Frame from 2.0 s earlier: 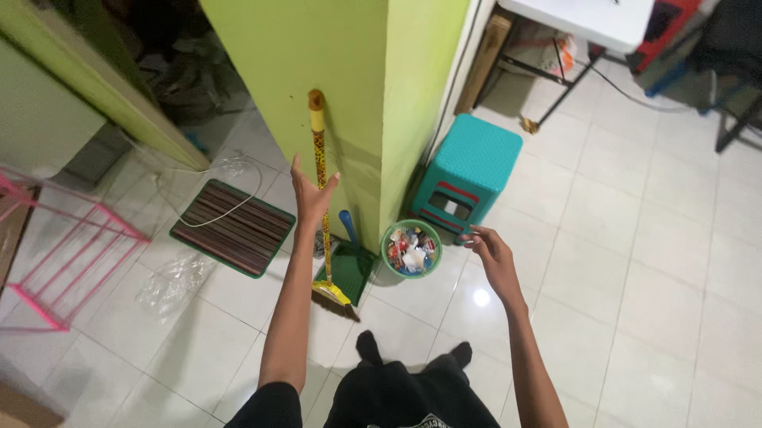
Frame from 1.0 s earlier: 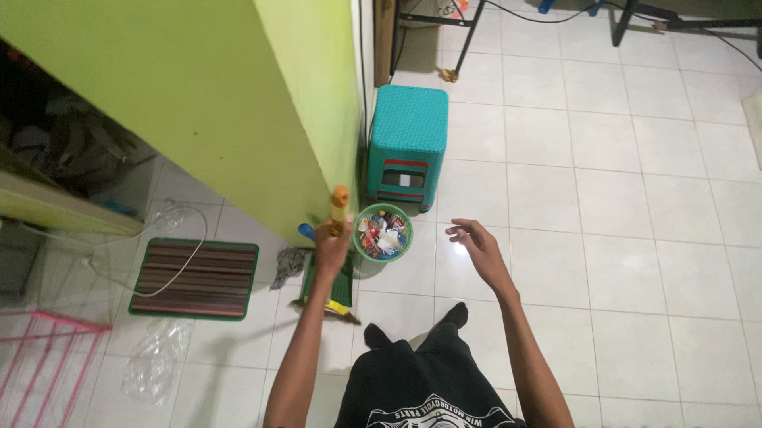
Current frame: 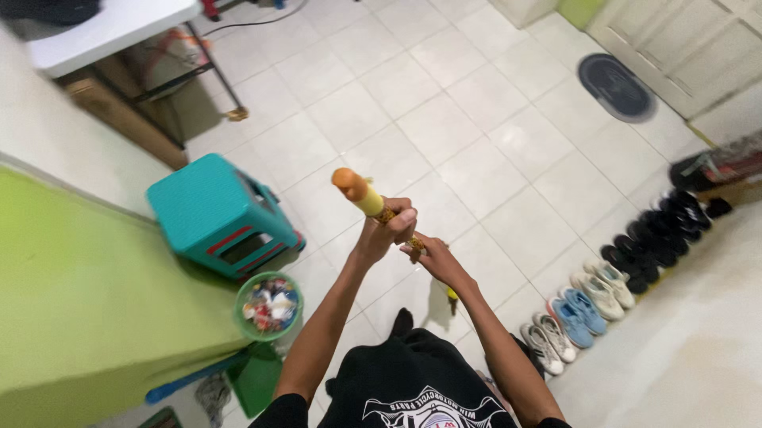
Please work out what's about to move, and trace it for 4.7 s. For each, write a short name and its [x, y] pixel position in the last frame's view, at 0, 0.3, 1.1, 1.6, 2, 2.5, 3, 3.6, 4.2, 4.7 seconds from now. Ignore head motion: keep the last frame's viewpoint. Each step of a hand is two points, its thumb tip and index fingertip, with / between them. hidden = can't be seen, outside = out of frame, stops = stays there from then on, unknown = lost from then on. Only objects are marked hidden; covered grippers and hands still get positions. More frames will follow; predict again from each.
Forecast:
yellow broom with leopard-print handle: [413, 244] [479, 206] [576, 113] [649, 40] outside outside outside outside outside outside
left hand: [412, 213]/[395, 232] [472, 161]/[465, 172] outside/[531, 21] outside outside outside outside outside outside outside
right hand: [403, 250]/[406, 250] [466, 215]/[477, 218] [574, 137]/[579, 138] [651, 64]/[658, 64] [707, 3]/[710, 3] outside outside outside outside outside

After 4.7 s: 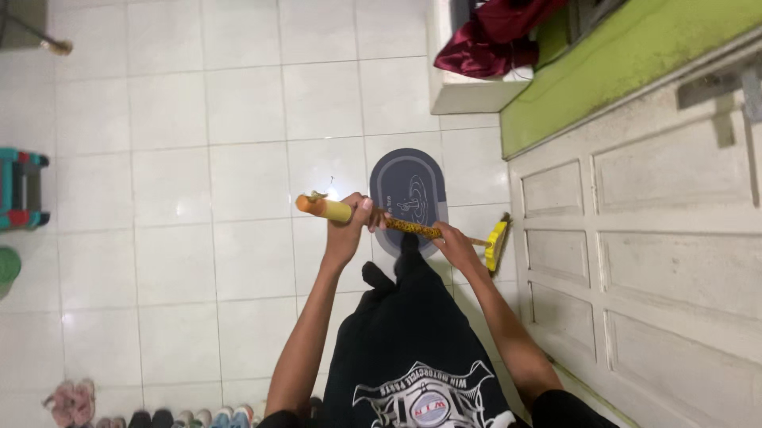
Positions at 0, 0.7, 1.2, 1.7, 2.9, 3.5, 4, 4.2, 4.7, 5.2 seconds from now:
yellow broom with leopard-print handle: [423, 231] [333, 168] [216, 145] [135, 109] outside outside outside outside outside outside
left hand: [366, 200]/[365, 221] [209, 137]/[220, 162] [69, 162]/[89, 182] outside outside outside outside outside outside outside
right hand: [435, 241]/[435, 229] [366, 184]/[362, 176] [273, 153]/[268, 149] [199, 121]/[202, 117] [100, 27]/[101, 16] [72, 6]/outside outside outside outside outside

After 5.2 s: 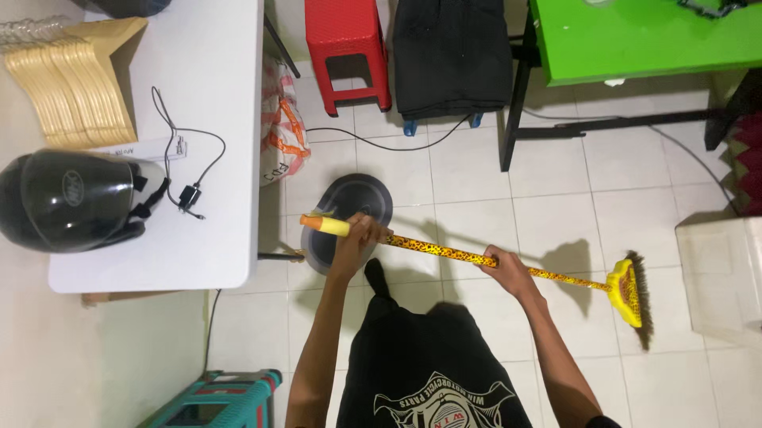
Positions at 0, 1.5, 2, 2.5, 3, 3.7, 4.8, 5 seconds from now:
yellow broom with leopard-print handle: [470, 257] [446, 213] [459, 194] [520, 174] [621, 148] [757, 89] outside outside
left hand: [365, 219]/[361, 234] [370, 158]/[363, 174] [410, 120]/[401, 127] [474, 58]/[456, 75] [655, 44]/[629, 57] outside outside outside
right hand: [476, 266]/[488, 263] [455, 232]/[461, 230] [471, 219]/[482, 204] [507, 208]/[515, 206] [585, 177]/[587, 173] [712, 126]/[719, 112] outside outside

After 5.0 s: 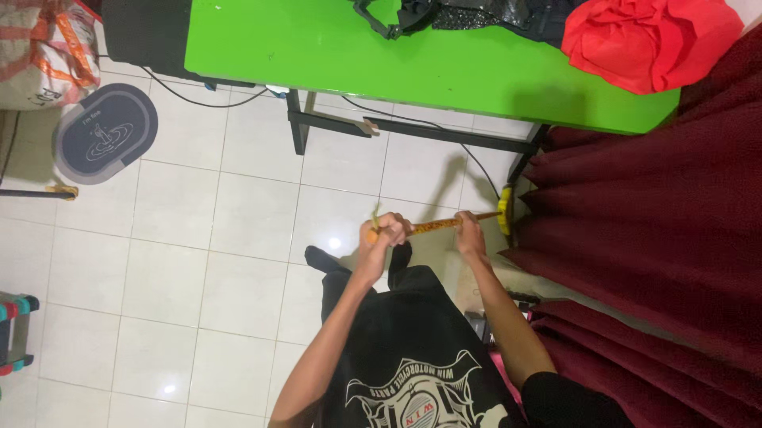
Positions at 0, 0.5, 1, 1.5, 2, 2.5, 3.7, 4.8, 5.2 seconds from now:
yellow broom with leopard-print handle: [443, 224] [409, 250] [398, 262] [412, 270] [389, 278] [380, 297] [347, 307] [380, 286] [373, 292]
left hand: [397, 222]/[392, 241] [348, 268]/[343, 286] [318, 271]/[322, 292] [363, 281]/[361, 299] [338, 288]/[336, 309] [319, 331]/[315, 349] [267, 346]/[262, 365] [317, 336]/[322, 354] [310, 341]/[316, 362]
right hand: [462, 226]/[459, 215] [433, 237]/[429, 228] [423, 249]/[420, 239] [421, 255]/[432, 235] [404, 262]/[409, 245] [400, 279]/[406, 262] [372, 286]/[373, 272] [398, 262]/[394, 251] [395, 268]/[389, 254]

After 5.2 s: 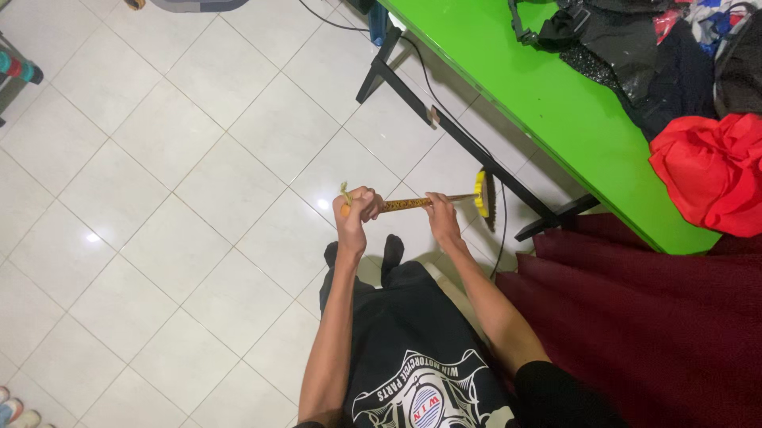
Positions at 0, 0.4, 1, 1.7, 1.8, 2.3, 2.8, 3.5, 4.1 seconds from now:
yellow broom with leopard-print handle: [416, 202] [409, 199] [443, 203] [435, 212] [427, 218] [373, 241] [381, 262] [415, 230] [384, 160]
left hand: [368, 191]/[359, 215] [372, 189]/[368, 217] [401, 198]/[405, 221] [397, 240]/[400, 260] [391, 245]/[394, 264] [325, 269]/[333, 289] [307, 282]/[313, 302] [368, 219]/[362, 251] [334, 115]/[329, 153]
right hand: [428, 206]/[428, 191] [416, 204]/[416, 190] [450, 203]/[449, 193] [445, 207]/[438, 192] [439, 208]/[432, 195] [390, 231]/[384, 221] [402, 253]/[402, 244] [427, 228]/[426, 212] [399, 171]/[403, 156]

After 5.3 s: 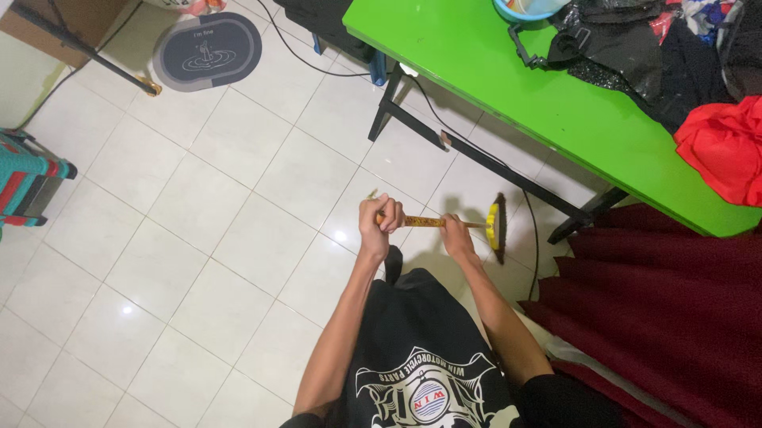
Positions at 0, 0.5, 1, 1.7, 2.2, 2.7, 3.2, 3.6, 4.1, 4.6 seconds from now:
yellow broom with leopard-print handle: [431, 222] [401, 218] [362, 247] [400, 291] [337, 307] [296, 332] [314, 323] [349, 298] [382, 286] [387, 280]
left hand: [382, 196]/[378, 227] [350, 204]/[351, 238] [278, 252]/[291, 287] [343, 295]/[339, 326] [271, 341]/[275, 373] [168, 398]/outside [188, 358]/[192, 399] [279, 322]/[286, 361] [343, 309]/[350, 339] [351, 329]/[370, 331]
right hand: [444, 228]/[443, 220] [412, 220]/[411, 209] [378, 245]/[379, 237] [412, 277]/[413, 270] [363, 282]/[360, 278] [330, 308]/[333, 298] [346, 306]/[350, 294] [367, 285]/[370, 280] [385, 280]/[386, 273] [384, 272]/[386, 269]

